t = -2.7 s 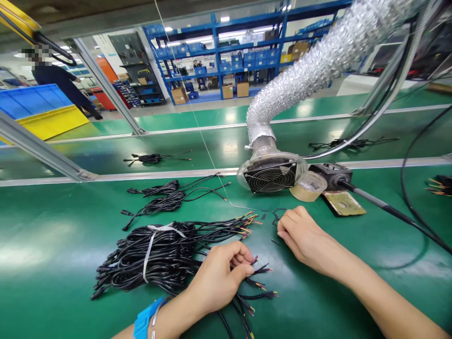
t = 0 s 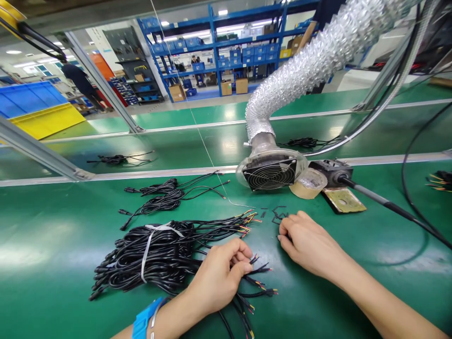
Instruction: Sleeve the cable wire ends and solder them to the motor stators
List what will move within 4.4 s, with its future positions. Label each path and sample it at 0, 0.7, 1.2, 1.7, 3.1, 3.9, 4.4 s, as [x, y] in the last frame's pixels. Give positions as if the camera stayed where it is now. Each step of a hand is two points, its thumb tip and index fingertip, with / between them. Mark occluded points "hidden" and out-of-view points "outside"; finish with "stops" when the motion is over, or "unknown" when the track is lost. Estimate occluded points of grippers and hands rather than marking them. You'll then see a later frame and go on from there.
black cable with stripped wire ends: [251, 262] [251, 261] [251, 261] [251, 282] hidden hidden hidden
black cable with stripped wire ends: hidden hidden hidden [228, 244] [246, 245] [252, 252] [254, 255]
left hand: [249, 265]/[252, 263] [247, 263]/[253, 267] [248, 262]/[253, 266] [222, 243]/[228, 245] [245, 249]/[245, 259] [252, 254]/[256, 265] [252, 257]/[257, 268]
right hand: [284, 234]/[286, 241] [268, 250]/[261, 257] [265, 259]/[256, 260] [274, 283]/[252, 278] [304, 249]/[309, 257] [268, 244]/[262, 242] [268, 246]/[261, 242]

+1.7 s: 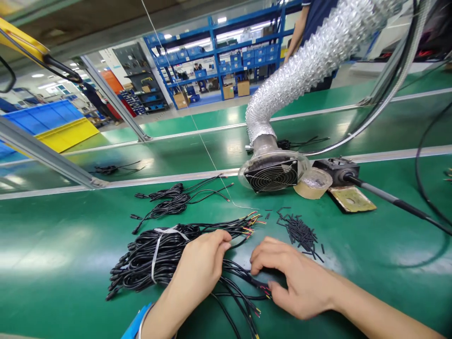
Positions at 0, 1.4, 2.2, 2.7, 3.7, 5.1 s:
black cable with stripped wire ends: [233, 246] [251, 247] [257, 254] [258, 257] stops
left hand: [226, 245]/[233, 247] [250, 251]/[250, 261] [256, 256]/[261, 267] [256, 259]/[262, 270] [257, 260]/[261, 268] [256, 264]/[255, 266]
right hand: [279, 286]/[257, 280] [311, 251]/[316, 260] [272, 246]/[266, 244] [272, 248]/[265, 244] [273, 260]/[258, 246] [296, 219]/[295, 217]

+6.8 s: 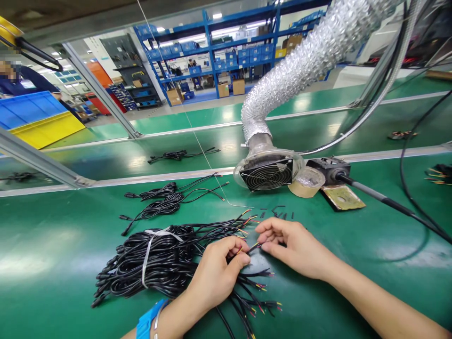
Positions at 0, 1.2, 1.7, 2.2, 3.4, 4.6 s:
right hand: [265, 247]/[256, 237] [270, 246]/[256, 238] [271, 248]/[257, 241] [258, 259]/[244, 254] [262, 252]/[252, 246] [296, 209]/[299, 216]

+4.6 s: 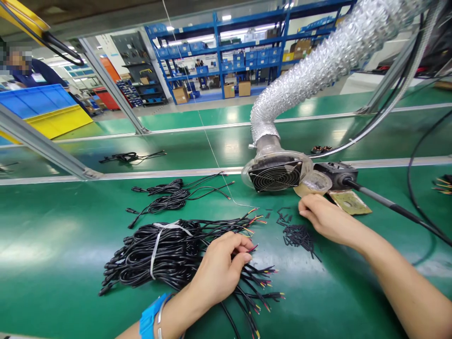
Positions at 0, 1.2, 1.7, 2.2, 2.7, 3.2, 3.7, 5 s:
left hand: [246, 256]/[253, 252] [248, 255]/[252, 250] [250, 255]/[255, 252] [252, 257]/[253, 256] [251, 260]/[255, 260] [251, 260]/[256, 260] [251, 260]/[256, 261] [250, 253]/[246, 249]
right hand: [302, 211]/[305, 218] [263, 251]/[256, 249] [290, 233]/[291, 235] [287, 234]/[292, 242] [269, 248]/[259, 245] [273, 249]/[260, 243] [273, 249]/[260, 249] [261, 238]/[256, 236]

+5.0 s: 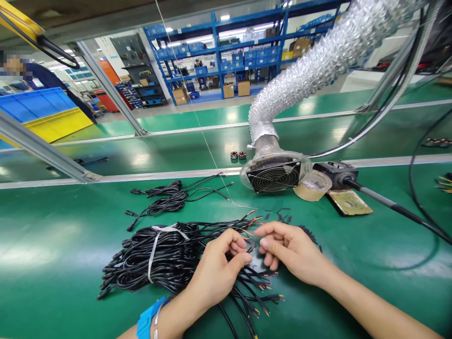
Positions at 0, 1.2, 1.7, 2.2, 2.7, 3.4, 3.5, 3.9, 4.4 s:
black cable with stripped wire ends: [249, 251] [253, 270] [245, 283] [254, 278] [265, 286] [265, 286] [265, 286] [265, 286] hidden
black cable with stripped wire ends: hidden hidden [230, 239] [236, 234] [250, 244] [252, 248] [252, 251] [250, 252] [249, 245]
left hand: [249, 256]/[245, 252] [233, 247]/[234, 248] [219, 252]/[221, 245] [222, 248]/[228, 244] [237, 254]/[241, 256] [244, 269]/[251, 258] [248, 265]/[250, 261] [253, 261]/[255, 258] [251, 243]/[249, 254]
right hand: [260, 240]/[255, 238] [264, 247]/[256, 246] [257, 280]/[247, 289] [257, 268]/[253, 277] [269, 231]/[265, 233] [272, 234]/[268, 236] [272, 232]/[267, 234] [273, 230]/[271, 234] [271, 243]/[268, 241]

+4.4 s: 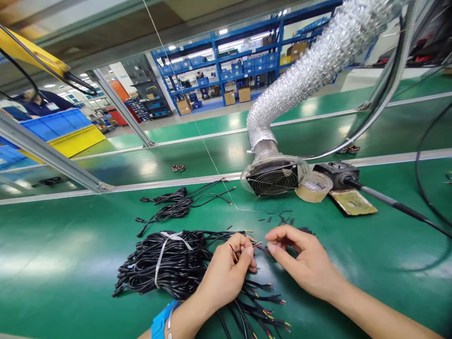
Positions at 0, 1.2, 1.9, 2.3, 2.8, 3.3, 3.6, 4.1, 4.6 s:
black cable with stripped wire ends: [251, 248] [251, 253] [249, 251] [252, 256] stops
left hand: [253, 246]/[251, 256] [257, 257]/[251, 259] [255, 254]/[249, 259] [259, 261]/[254, 262] [257, 261]/[254, 263] [257, 262]/[254, 265] [258, 264]/[255, 267] [259, 266]/[257, 268] [259, 267]/[255, 263]
right hand: [271, 245]/[268, 244] [263, 247]/[263, 235] [266, 247]/[266, 236] [266, 257]/[256, 248] [286, 214]/[285, 214] [288, 223]/[294, 231] [278, 239]/[273, 246] [274, 248]/[267, 251] [266, 260]/[254, 258]

